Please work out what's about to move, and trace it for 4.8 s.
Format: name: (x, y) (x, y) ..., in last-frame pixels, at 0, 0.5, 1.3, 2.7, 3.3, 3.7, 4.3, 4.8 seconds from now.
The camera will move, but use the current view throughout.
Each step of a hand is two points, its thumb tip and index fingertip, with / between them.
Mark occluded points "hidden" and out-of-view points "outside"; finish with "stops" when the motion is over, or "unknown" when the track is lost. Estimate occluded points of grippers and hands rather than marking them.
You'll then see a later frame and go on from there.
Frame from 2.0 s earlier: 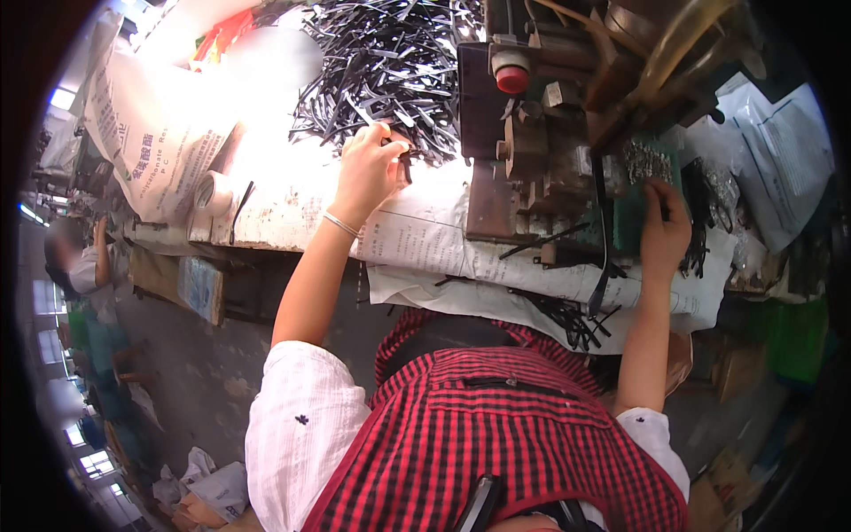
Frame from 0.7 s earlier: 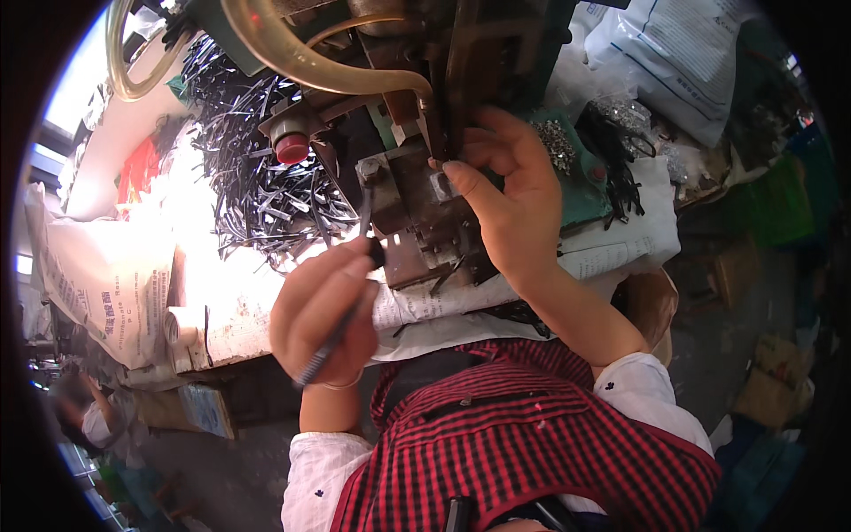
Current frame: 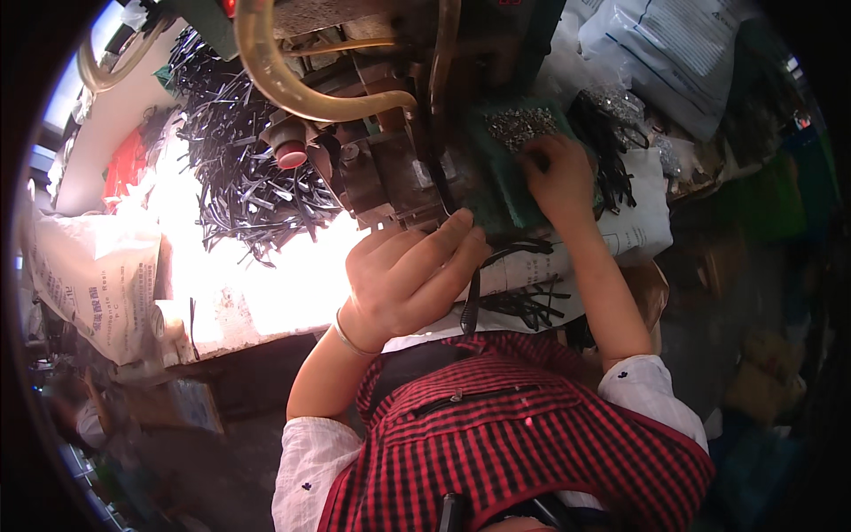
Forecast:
black eyeglass temple arm: hidden hidden hidden hidden hidden hidden (257, 241) (463, 245)
left hand: (469, 248)/(475, 236) (224, 252)/(218, 240) (243, 227)/(239, 227) (475, 258)/(474, 243) (199, 200)/(194, 195) (218, 219)/(217, 213) (254, 261)/(251, 245) (464, 224)/(457, 215)
right hand: (531, 156)/(532, 149) (553, 169)/(550, 159) (535, 178)/(533, 164) (554, 183)/(557, 177) (565, 158)/(560, 147) (602, 204)/(599, 192) (441, 159)/(460, 111) (518, 157)/(504, 141)

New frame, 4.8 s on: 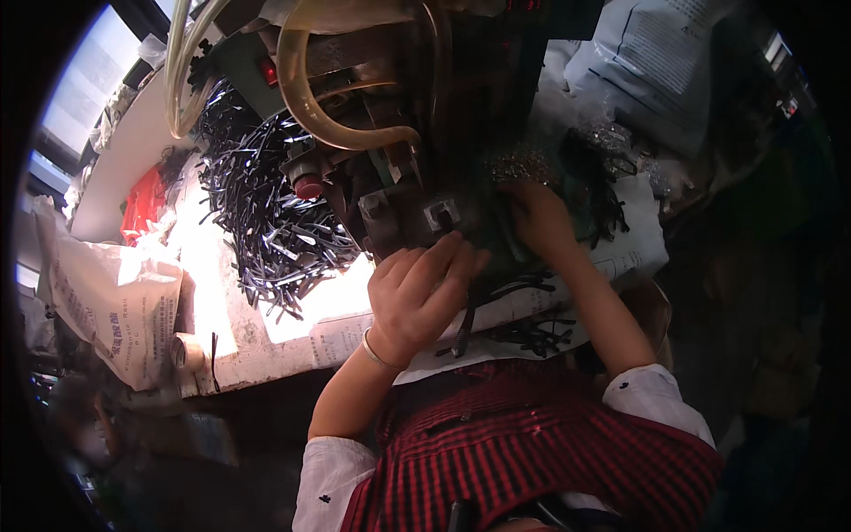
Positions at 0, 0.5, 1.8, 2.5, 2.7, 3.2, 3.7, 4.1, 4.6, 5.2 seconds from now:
black eyeglass temple arm: hidden hidden (285, 239) (394, 323) (467, 282) (476, 261) (473, 261) (471, 261) (469, 261) hidden
left hand: (467, 262)/(460, 254) (465, 248)/(458, 248) (286, 247)/(281, 247) (366, 278)/(403, 287) (447, 246)/(479, 268) (461, 248)/(483, 269) (324, 260)/(320, 255) (276, 249)/(275, 248) (305, 235)/(305, 233) (445, 283)/(438, 273)
right hand: (514, 198)/(500, 184) (540, 216)/(538, 207) (579, 234)/(577, 224) (441, 219)/(449, 161) (488, 203)/(485, 153) (529, 215)/(530, 207) (526, 172)/(522, 159) (528, 168)/(526, 156) (487, 194)/(485, 178) (454, 233)/(451, 167)

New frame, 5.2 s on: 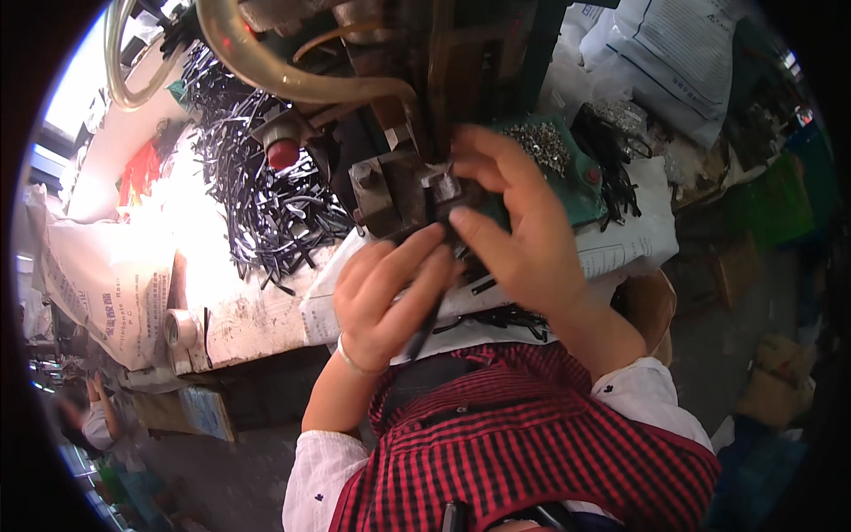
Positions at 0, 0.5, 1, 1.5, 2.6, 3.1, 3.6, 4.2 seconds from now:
black eyeglass temple arm: (441, 286) (477, 256) (482, 256) (482, 256) hidden hidden hidden hidden
black eyeglass temple arm: hidden hidden hidden hidden (464, 272) (478, 257) (493, 252) (493, 252)
left hand: (446, 260)/(438, 249) (480, 245)/(479, 240) (221, 295)/(211, 289) (268, 254)/(267, 263) (478, 269)/(478, 254) (476, 253)/(475, 241) (227, 271)/(224, 263) (304, 285)/(296, 284)
right hand: (459, 204)/(458, 132) (542, 191)/(545, 180) (555, 185)/(556, 177) (603, 217)/(604, 206) (487, 202)/(463, 122) (535, 181)/(532, 171) (556, 175)/(555, 163) (613, 224)/(610, 213)

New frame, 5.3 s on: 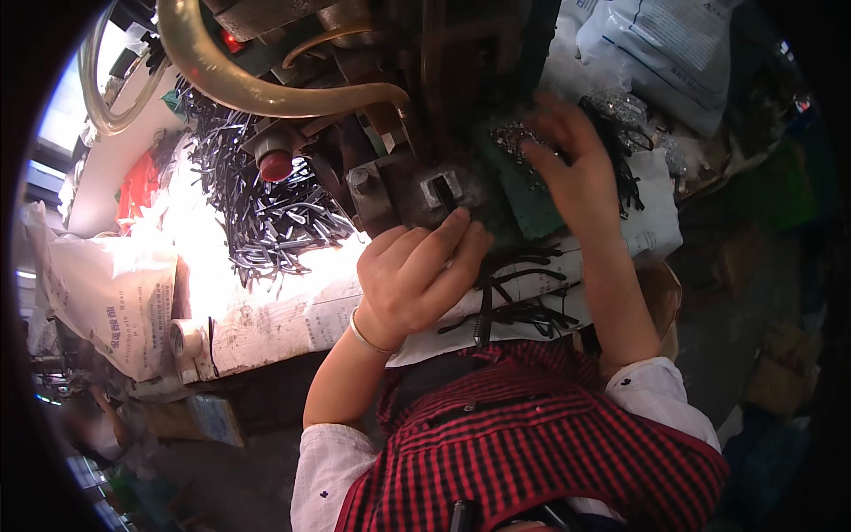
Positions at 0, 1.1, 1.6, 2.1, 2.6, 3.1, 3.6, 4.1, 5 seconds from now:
black eyeglass temple arm: hidden hidden (268, 270) (292, 248) (477, 257) (478, 256) (500, 247) (500, 247) hidden
left hand: (465, 237)/(477, 229) (295, 244)/(296, 242) (269, 281)/(267, 274) (312, 236)/(311, 233) (478, 235)/(475, 231) (468, 247)/(471, 235) (235, 254)/(233, 244) (290, 225)/(286, 221) (398, 267)/(378, 262)
right hand: (526, 147)/(533, 100) (544, 158)/(543, 146) (614, 216)/(613, 204) (456, 174)/(471, 136) (495, 170)/(493, 119) (540, 186)/(542, 178) (550, 164)/(546, 152) (621, 217)/(622, 207) (446, 194)/(461, 123)

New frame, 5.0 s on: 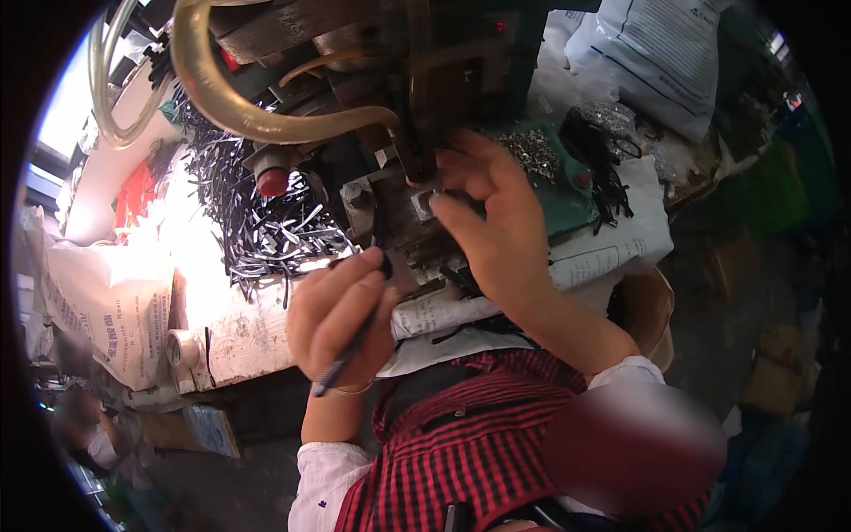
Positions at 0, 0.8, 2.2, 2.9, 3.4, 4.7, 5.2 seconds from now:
black eyeglass temple arm: (356, 332) (474, 264) (468, 261) hidden hidden hidden hidden
black eyeglass temple arm: hidden hidden (292, 260) (465, 274) (462, 265) (462, 265) hidden
black eyeglass temple arm: hidden hidden hidden hidden hidden (304, 245) (348, 325)
left hand: (390, 280)/(371, 276) (464, 298)/(465, 282) (296, 248)/(308, 241) (466, 263)/(464, 260) (451, 312)/(456, 291) (310, 241)/(308, 243) (368, 288)/(350, 285)
right hand: (435, 209)/(450, 138) (542, 200)/(547, 195) (447, 176)/(457, 147) (557, 150)/(571, 118) (532, 190)/(531, 183) (463, 169)/(461, 152) (429, 195)/(443, 139)

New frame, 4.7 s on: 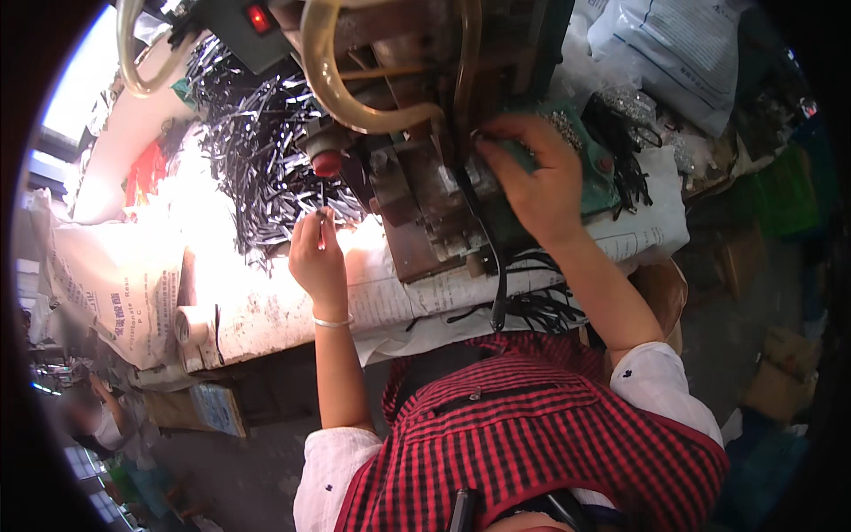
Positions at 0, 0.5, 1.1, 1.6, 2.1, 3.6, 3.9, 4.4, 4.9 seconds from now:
black eyeglass temple arm: (322, 219) (372, 299) (492, 247) (495, 248) (495, 248) hidden hidden hidden hidden
bunch of black temple arms: (525, 263) (525, 263) (525, 263) (553, 266) (544, 310) stops
left hand: (328, 216)/(325, 217) (394, 261)/(377, 256) (502, 247)/(497, 245) (525, 285)/(526, 247) (487, 354)/(487, 341) (483, 225)/(490, 222) (483, 221)/(489, 221) (462, 272)/(453, 268) (245, 242)/(248, 239)
right hand: (491, 147)/(490, 129) (459, 169)/(474, 115) (564, 180)/(561, 168) (558, 160)/(561, 156) (581, 170)/(578, 158) (558, 184)/(547, 166) (569, 186)/(567, 177) (565, 172)/(561, 162) (569, 165)/(570, 161)

